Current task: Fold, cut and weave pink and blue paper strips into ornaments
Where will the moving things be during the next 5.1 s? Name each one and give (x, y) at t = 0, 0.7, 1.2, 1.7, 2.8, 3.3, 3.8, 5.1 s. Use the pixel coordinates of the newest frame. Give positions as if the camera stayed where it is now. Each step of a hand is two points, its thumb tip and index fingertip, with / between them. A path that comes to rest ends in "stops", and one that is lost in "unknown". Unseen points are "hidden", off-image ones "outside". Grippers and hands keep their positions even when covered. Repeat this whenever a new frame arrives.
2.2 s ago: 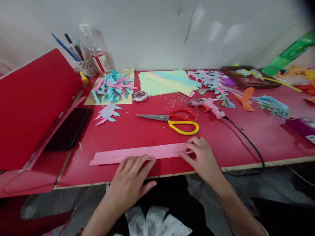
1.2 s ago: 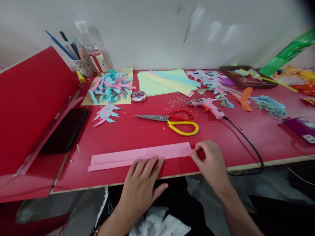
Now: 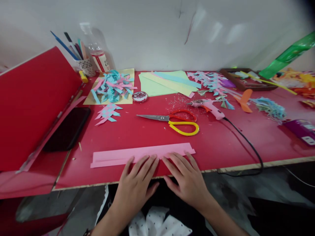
wide pink paper strip: (143, 154) (143, 153) (145, 155) (145, 150) hidden (148, 147) (149, 150) (149, 150)
left hand: (158, 181)/(160, 160) (145, 178)/(151, 159) (109, 184)/(110, 164) (125, 163)/(127, 152) unknown
right hand: (169, 174)/(164, 159) (191, 164)/(188, 156) (186, 159)/(183, 154) (145, 154)/(145, 157) (192, 137)/(193, 142) (161, 153)/(156, 146) (156, 154)/(154, 151) (181, 151)/(184, 155)

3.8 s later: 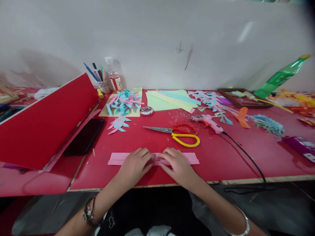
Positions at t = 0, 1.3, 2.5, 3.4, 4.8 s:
wide pink paper strip: (154, 159) (154, 159) (142, 162) (139, 160) (139, 159)
left hand: (153, 163)/(152, 160) (125, 161)/(121, 163) (168, 189)/(169, 164) (146, 188)/(147, 163) (111, 188)/(113, 169)
right hand: (160, 162)/(159, 160) (184, 161)/(187, 165) (186, 158)/(190, 162) (169, 172)/(162, 160) (177, 168)/(171, 160)

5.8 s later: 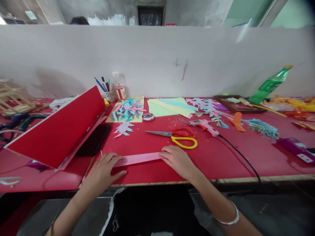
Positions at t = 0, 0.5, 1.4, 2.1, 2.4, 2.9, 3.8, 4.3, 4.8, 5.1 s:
wide pink paper strip: (142, 158) (150, 165) (148, 160) (161, 150) (156, 157) (149, 156) (156, 135) (160, 146) (155, 144) (148, 144)
left hand: (124, 171)/(123, 159) (152, 160)/(147, 164) (147, 154)/(144, 158) (110, 144)/(110, 147) (151, 154)/(149, 155) (145, 151)/(141, 156) (152, 129)/(157, 132) (129, 112)/(141, 119) (132, 118)/(131, 122) (125, 117)/(125, 118)
right hand: (162, 158)/(158, 157) (158, 157)/(159, 161) (152, 156)/(157, 159) (176, 151)/(178, 157) (164, 154)/(164, 158) (169, 150)/(170, 155) (153, 126)/(156, 133) (152, 138)/(162, 142) (150, 137)/(156, 143) (151, 142)/(161, 145)

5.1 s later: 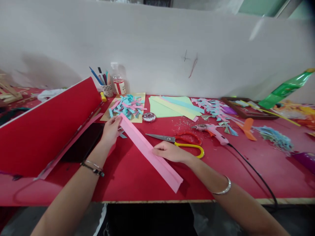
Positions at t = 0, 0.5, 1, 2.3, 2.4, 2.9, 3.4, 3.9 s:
wide pink paper strip: (148, 151) (161, 126) (158, 132) (162, 177) (161, 173) (161, 174) (161, 172) (164, 173)
left hand: (123, 116)/(122, 118) (163, 150)/(163, 151) (156, 139)/(158, 138) (159, 140)/(160, 141) (159, 138)/(158, 141) (158, 137)/(161, 140) (156, 138)/(157, 140) (158, 138)/(157, 147)
right hand: (151, 150)/(163, 153) (163, 132)/(169, 142) (158, 136)/(163, 145) (162, 132)/(162, 137) (162, 132)/(163, 135) (161, 133)/(165, 136) (159, 136)/(164, 137) (159, 136)/(164, 137)

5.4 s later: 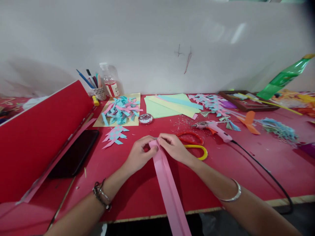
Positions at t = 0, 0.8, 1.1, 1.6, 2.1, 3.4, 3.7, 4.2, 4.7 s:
wide pink paper strip: (166, 185) (160, 185) (158, 185) (159, 186) (160, 186) (160, 184) (159, 183) (161, 179) (158, 178)
left hand: (156, 146)/(159, 147) (155, 139)/(156, 143) (154, 139)/(154, 144) (152, 137)/(151, 143) (156, 141)/(157, 147) (157, 141)/(156, 147) (156, 140)/(153, 148) (158, 142)/(158, 148) (156, 140)/(155, 146)

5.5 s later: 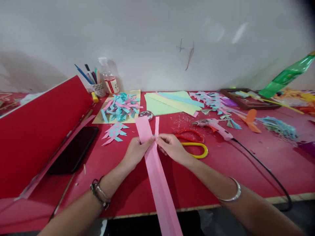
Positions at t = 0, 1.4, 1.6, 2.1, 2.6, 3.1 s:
wide pink paper strip: (157, 172) (158, 167) (159, 166) (159, 163) (159, 157) (155, 160)

